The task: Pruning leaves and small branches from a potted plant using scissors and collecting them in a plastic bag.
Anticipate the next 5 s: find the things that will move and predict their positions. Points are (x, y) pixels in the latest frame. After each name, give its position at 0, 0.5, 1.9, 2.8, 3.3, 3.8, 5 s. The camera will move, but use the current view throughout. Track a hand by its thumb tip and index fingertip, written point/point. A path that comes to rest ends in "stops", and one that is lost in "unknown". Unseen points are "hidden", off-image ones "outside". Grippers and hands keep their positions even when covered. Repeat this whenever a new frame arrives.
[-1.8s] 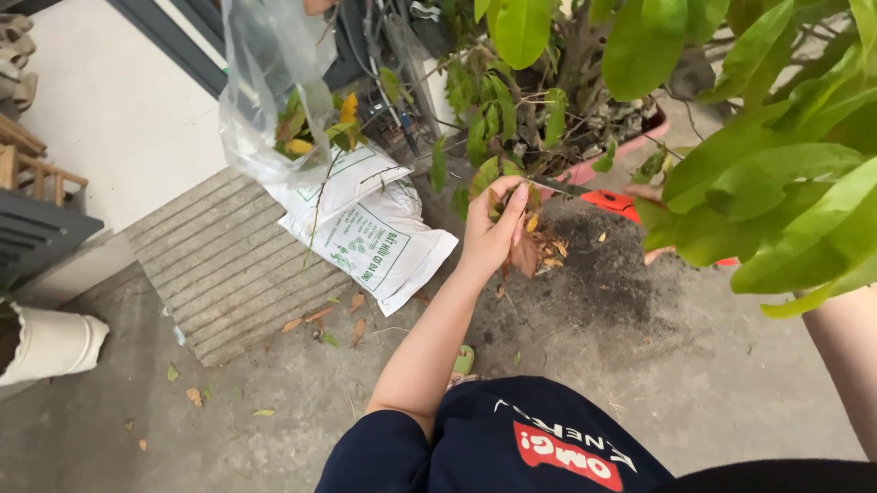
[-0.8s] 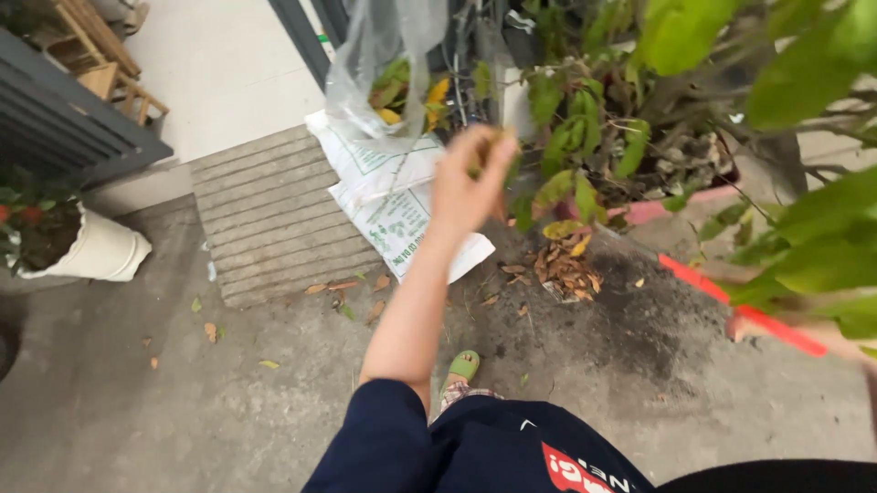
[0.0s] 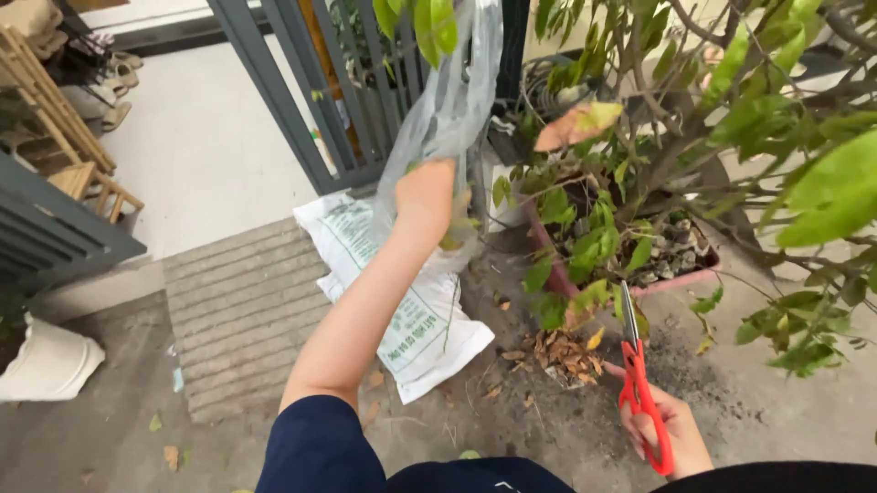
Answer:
red-handled scissors: (636, 375) (619, 248) (613, 199) (539, 275) (549, 300) (556, 263) outside
orange-brown leaf: (575, 126) (608, 120) (554, 118) (431, 183) hidden hidden hidden
left hand: (461, 194)/(447, 179) (608, 122)/(603, 104) (590, 100)/(593, 101) (420, 150)/(426, 140) outside outside outside
right hand: (631, 404)/(610, 367) (618, 278)/(583, 270) (611, 226)/(587, 218) (535, 294)/(504, 291) (559, 318)/(514, 314) (552, 286)/(515, 282) outside

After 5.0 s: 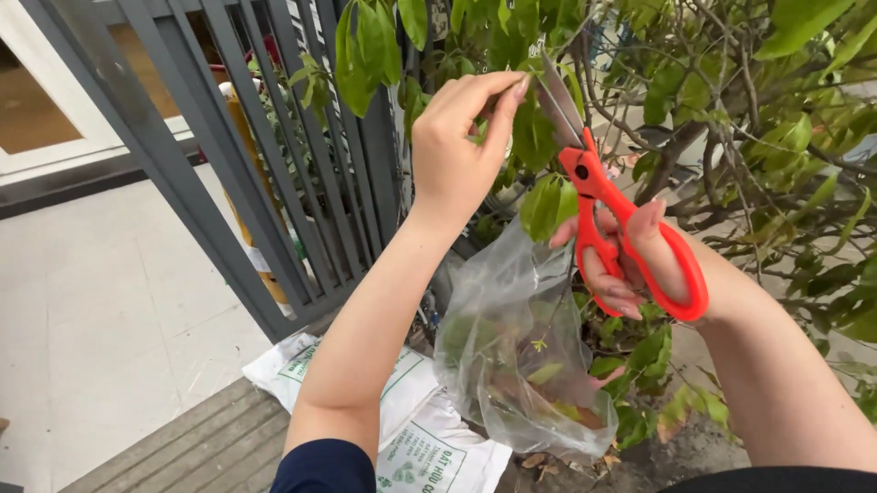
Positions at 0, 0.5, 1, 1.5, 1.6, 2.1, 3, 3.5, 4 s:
red-handled scissors: (598, 189) (595, 193) (748, 400) (675, 475) (622, 450) (569, 278) (557, 269) (563, 267) (646, 458)
small leaf scrap: (528, 75) (495, 100) (565, 314) hidden hidden hidden hidden hidden hidden
green leaf: (543, 208) (543, 208) (543, 208) (543, 208) (543, 208) (546, 213) (539, 196) (535, 259) (533, 318)
left hand: (517, 93)/(525, 81) (483, 104)/(494, 97) (556, 314)/(565, 310) (528, 205)/(534, 185) (544, 190)/(548, 164) (538, 183)/(542, 175) (530, 184)/(538, 186) (528, 186)/(533, 190) (546, 288)/(554, 279)
right hand: (648, 206)/(543, 195) (602, 244)/(591, 278) (721, 439)/(693, 451) (687, 461)/(612, 492) (618, 469)/(585, 439) (566, 313)/(531, 315) (554, 289)/(528, 301) (550, 298)/(540, 306) (644, 491)/(615, 480)

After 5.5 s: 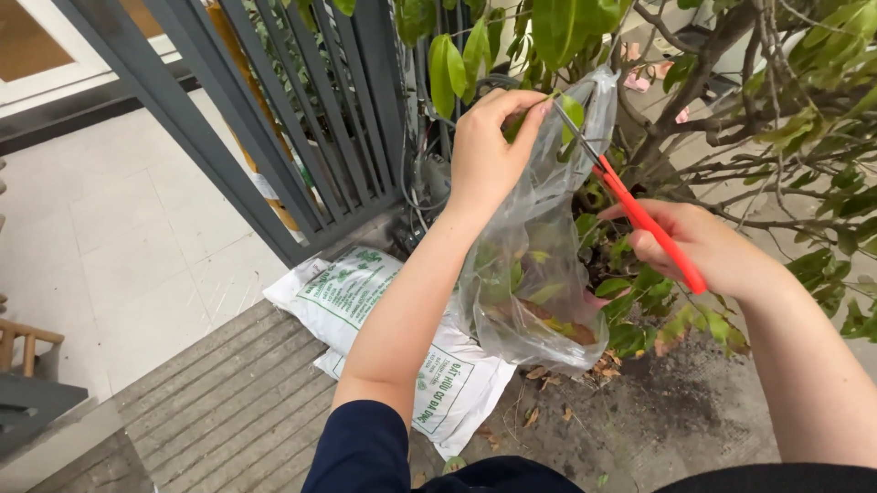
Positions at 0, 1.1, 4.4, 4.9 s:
red-handled scissors: (622, 194) (656, 261) hidden hidden
small green leaf sprig: (528, 116) (548, 195) hidden hidden
pointed green leaf: (570, 116) (570, 116) (550, 154) (555, 163)
left hand: (543, 108)/(550, 99) (559, 198)/(564, 186) (554, 134)/(550, 104) (556, 142)/(553, 109)
right hand: (626, 234)/(600, 221) (674, 305)/(641, 297) unknown

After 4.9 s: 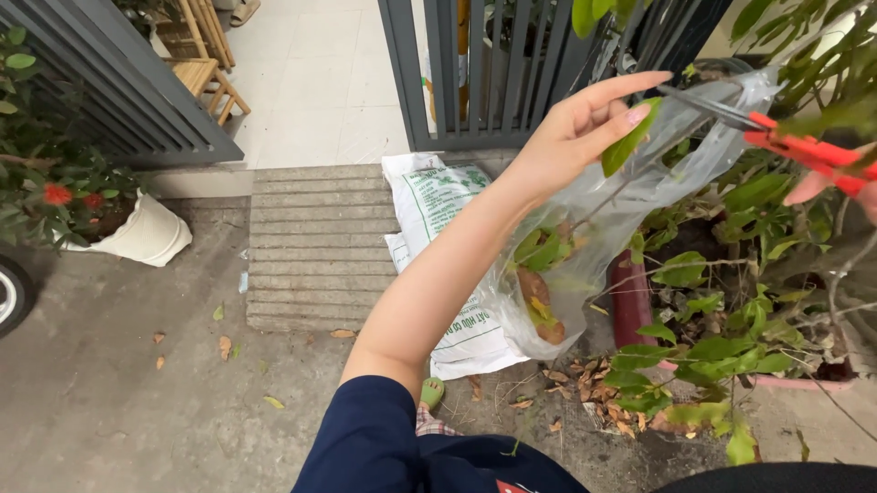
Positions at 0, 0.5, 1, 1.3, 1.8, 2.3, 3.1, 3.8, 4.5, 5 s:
red-handled scissors: hidden (810, 279) outside outside outside outside (757, 472) (738, 469) (732, 471) outside
clear plastic bag: (589, 226) (576, 246) (550, 259) (541, 262) (558, 367) stops
pointed green leaf: (628, 140) (577, 238) hidden hidden hidden hidden hidden hidden hidden hidden
yellowing green leaf: hidden hidden hidden hidden (697, 419) (697, 419) (688, 414) (681, 411) (687, 419) (718, 468)
left hand: (640, 115)/(666, 76) (584, 249)/(576, 218) (468, 264)/(479, 267) (442, 287)/(427, 312) (574, 454)/(577, 432) (708, 402)/(699, 382) (680, 389)/(677, 381) (686, 391)/(689, 383) (695, 395)/(689, 398) (709, 486)/(715, 465)

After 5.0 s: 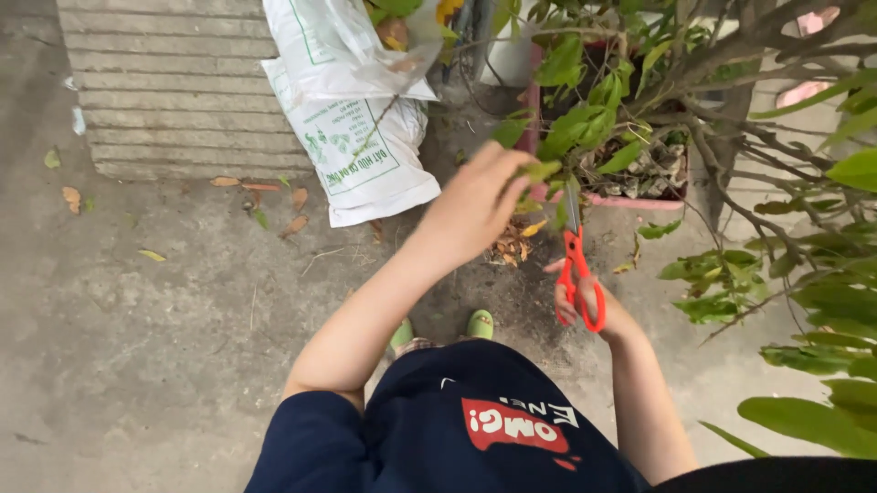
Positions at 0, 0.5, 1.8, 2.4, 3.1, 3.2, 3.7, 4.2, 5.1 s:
red-handled scissors: (575, 253) (539, 260) (515, 164) (477, 126) (469, 110) (467, 108) (472, 105) (474, 124) (473, 114)
clear plastic bag: (391, 34) outside outside stops
yellowing green leaf: (539, 174) outside hidden hidden hidden hidden hidden hidden hidden
thin leafy twig: hidden hidden (420, 6) (448, 53) (451, 28) (449, 29) (446, 29) (444, 20) (444, 32)
left hand: (525, 182)/(535, 166) outside (392, 22)/(390, 1) (448, 67)/(443, 61) (443, 29)/(436, 34) (441, 27)/(437, 35) (437, 30)/(442, 38) (438, 1)/(431, 19) (449, 52)/(437, 31)
right hand: (593, 275)/(548, 266) (544, 278)/(511, 278) (536, 196)/(477, 173) (497, 133)/(443, 145) (494, 112)/(437, 133) (488, 110)/(438, 130) (474, 123)/(457, 136) (477, 145)/(458, 153) (500, 116)/(445, 142)

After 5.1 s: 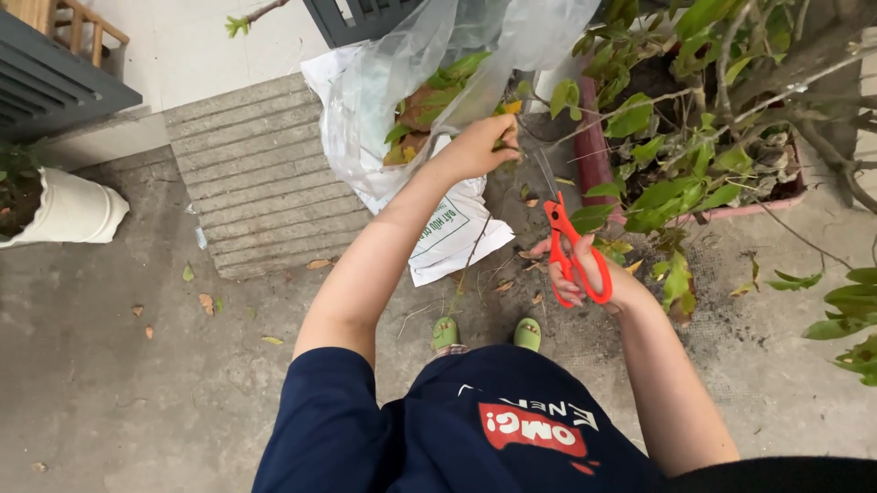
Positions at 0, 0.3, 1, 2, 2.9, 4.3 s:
red-handled scissors: (560, 225) (550, 221) (549, 218) (560, 232) (549, 231) (587, 248)
clear plastic bag: (432, 85) (432, 85) (432, 85) (432, 85) (432, 85) (396, 117)
thin leafy twig: (513, 145) (511, 137) (507, 149) (517, 157) (522, 166) hidden
left hand: (520, 159)/(506, 146) (521, 148)/(505, 139) (520, 152)/(501, 151) (518, 165)/(517, 161) (518, 177)/(513, 167) (355, 150)/(347, 166)
right hand: (593, 229)/(535, 250) (587, 225)/(527, 252) (573, 221)/(528, 244) (613, 232)/(537, 265) (593, 236)/(531, 266) (587, 302)/(535, 271)

